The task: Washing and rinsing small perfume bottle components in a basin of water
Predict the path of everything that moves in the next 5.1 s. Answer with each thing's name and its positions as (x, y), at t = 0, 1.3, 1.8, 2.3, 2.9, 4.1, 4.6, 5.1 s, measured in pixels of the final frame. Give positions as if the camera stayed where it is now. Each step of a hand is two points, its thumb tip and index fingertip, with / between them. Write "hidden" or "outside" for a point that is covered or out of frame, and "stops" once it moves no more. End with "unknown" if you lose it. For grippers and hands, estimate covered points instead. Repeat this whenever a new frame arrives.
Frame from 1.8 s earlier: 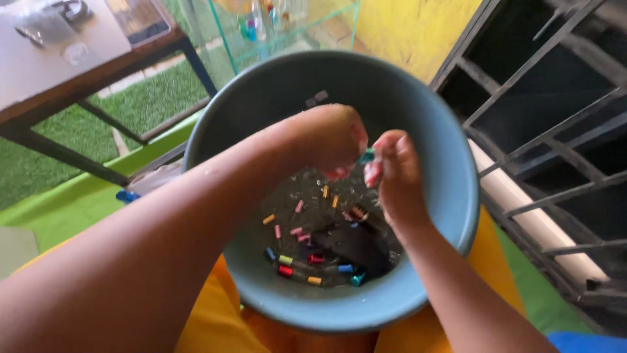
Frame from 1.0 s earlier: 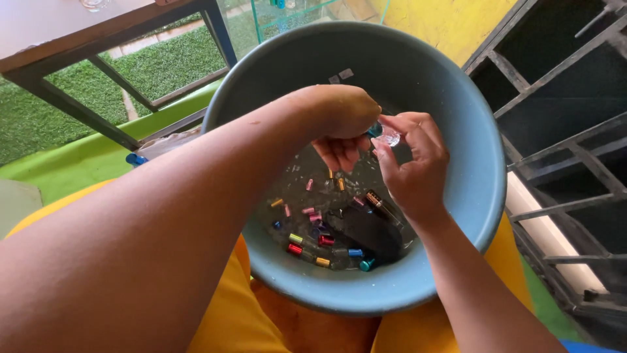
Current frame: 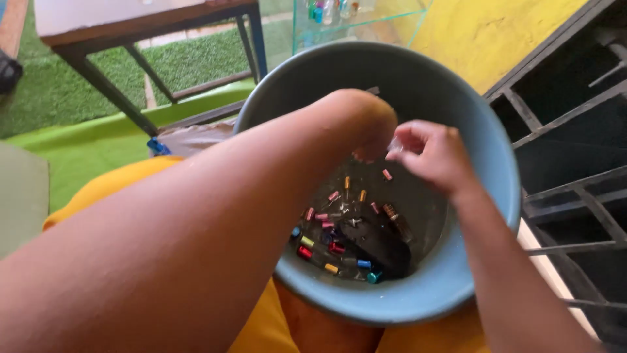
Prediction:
small clear glass perfume bottle: (396, 145) hidden hidden (389, 159) (418, 150) (400, 144) (387, 150) (416, 154)
left hand: (363, 151)/(362, 153) (362, 150)/(365, 157) (363, 151)/(361, 156) (369, 138)/(368, 147) (347, 143)/(346, 152) (348, 140)/(350, 148) (365, 150)/(353, 150) (405, 167)/(395, 158)
right hand: (392, 159)/(394, 140) (407, 209)/(408, 197) (387, 195)/(387, 184) (397, 158)/(404, 140) (413, 151)/(419, 143) (386, 152)/(403, 125) (396, 155)/(390, 141) (419, 147)/(411, 149)

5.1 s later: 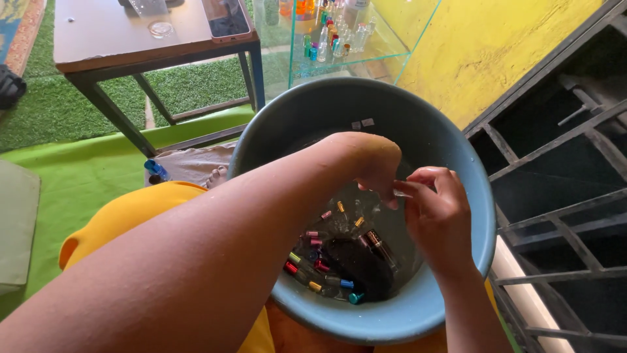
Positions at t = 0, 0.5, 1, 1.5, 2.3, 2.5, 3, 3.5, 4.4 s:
small clear glass perfume bottle: (402, 190) (387, 176) hidden hidden hidden hidden hidden hidden hidden
left hand: (392, 201)/(384, 192) (369, 163)/(369, 174) (345, 191)/(341, 194) (364, 195)/(359, 197) (339, 175)/(351, 189) (337, 174)/(344, 177) (346, 169)/(354, 183) (356, 185)/(352, 180) (344, 183)/(345, 189)
right hand: (405, 184)/(397, 185) (437, 151)/(421, 157) (376, 182)/(367, 182) (404, 202)/(398, 200) (441, 184)/(428, 182) (398, 205)/(389, 198) (409, 203)/(402, 199) (403, 190)/(394, 183) (379, 189)/(371, 187)

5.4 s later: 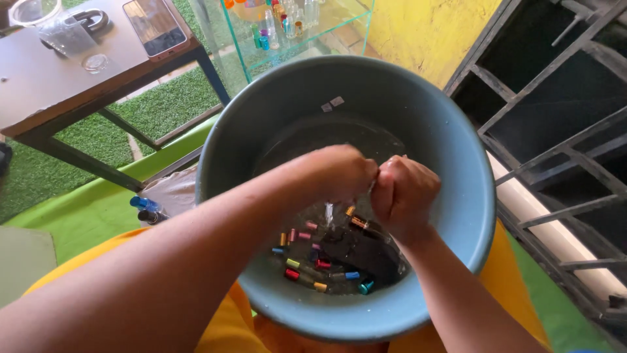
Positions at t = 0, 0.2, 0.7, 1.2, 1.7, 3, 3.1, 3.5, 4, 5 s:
small clear glass perfume bottle: hidden hidden (377, 173) (332, 176) (343, 182) (347, 183) (347, 183) (347, 184) (346, 185) (321, 169)
left hand: (362, 189)/(359, 178) (363, 166)/(358, 163) (370, 144)/(354, 159) (288, 152)/(289, 153) (291, 164)/(282, 156) (268, 155)/(277, 145) (267, 155)/(277, 145) (267, 154)/(277, 143) (265, 155)/(276, 144) (269, 140)/(277, 150)
right hand: (386, 163)/(385, 185) (386, 145)/(372, 181) (372, 139)/(377, 180) (336, 182)/(331, 170) (352, 187)/(338, 179) (356, 190)/(345, 181) (355, 189)/(345, 181) (358, 190)/(346, 181) (357, 190)/(346, 180) (326, 178)/(328, 167)

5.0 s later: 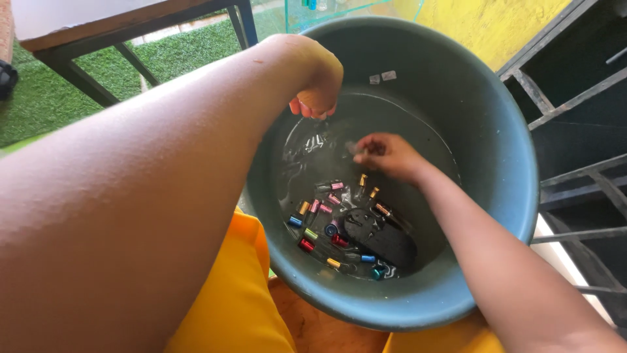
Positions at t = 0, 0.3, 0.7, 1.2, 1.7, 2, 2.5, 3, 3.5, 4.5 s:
small clear glass perfume bottle: (353, 149) (397, 96) (426, 109) (403, 133) (408, 138) (401, 150) (400, 154) (391, 130) (389, 131) (444, 28)
teal metallic bottle cap: hidden (369, 85) hidden hidden hidden (324, 121) (325, 118) (346, 120) (356, 127) hidden
left hand: (321, 105)/(323, 119) (362, 96)/(374, 87) (371, 107)/(369, 111) (334, 115)/(328, 114) (333, 118)/(328, 120) (334, 118)/(325, 119) (332, 113)/(308, 112) (346, 110)/(343, 127) (363, 127)/(361, 125) (317, 39)/(310, 28)
right hand: (357, 160)/(360, 149) (387, 110)/(396, 102) (419, 122)/(423, 119) (416, 132)/(400, 140) (394, 142)/(415, 132) (382, 148)/(400, 140) (389, 151)/(399, 151) (395, 139)/(403, 131) (385, 141)/(397, 127) (434, 33)/(445, 12)

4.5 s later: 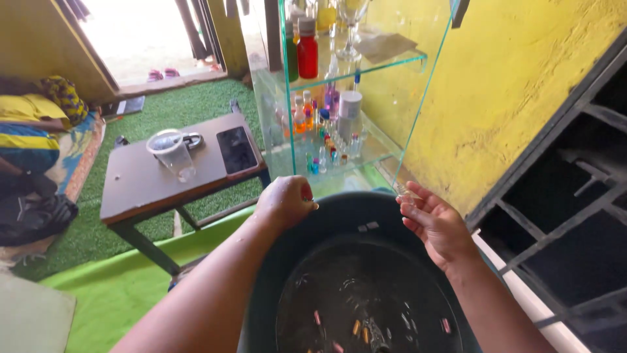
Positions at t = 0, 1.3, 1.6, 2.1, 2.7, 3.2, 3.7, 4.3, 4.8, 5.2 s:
small bottle with pink-red cap: hidden hidden hidden hidden hidden hidden (316, 337) (333, 317) (344, 329) outside
left hand: (316, 206)/(310, 198) (333, 166)/(324, 156) (328, 164)/(325, 151) (355, 165)/(353, 148) (349, 330)/(335, 316) outside outside (330, 313)/(336, 312) (318, 306)/(349, 317) (314, 305)/(355, 322)
right hand: (402, 205)/(408, 188) (331, 159)/(330, 156) (334, 157)/(334, 151) (392, 228)/(394, 225) outside/(384, 338) outside outside (366, 306)/(350, 316) outside outside/(366, 322)

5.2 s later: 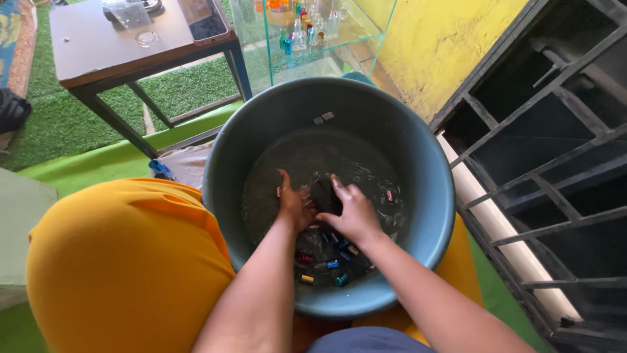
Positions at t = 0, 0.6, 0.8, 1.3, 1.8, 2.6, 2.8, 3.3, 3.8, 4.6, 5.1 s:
black scrub brush with blue bristles: (327, 196) (336, 206) (339, 213) (329, 208) (320, 221) (324, 222) (324, 218) (322, 213) (321, 212) (323, 211) (330, 206)
small bottle with pink-red cap: (308, 201) (314, 205) (316, 209) (311, 214) hidden hidden hidden hidden hidden hidden hidden
left hand: (283, 160)/(319, 180) (290, 167)/(318, 184) (303, 174)/(323, 193) (311, 184)/(316, 195) (271, 186)/(315, 186) (278, 189)/(310, 184) (280, 189)/(311, 185) (288, 186)/(324, 188) stops
right hand: (318, 221)/(328, 178) (319, 219)/(336, 188) (317, 223)/(337, 194) (318, 223)/(328, 183) (318, 234)/(317, 190) (318, 238)/(325, 192) (317, 233)/(326, 188) (334, 224)/(321, 190) (336, 215)/(319, 190) stops

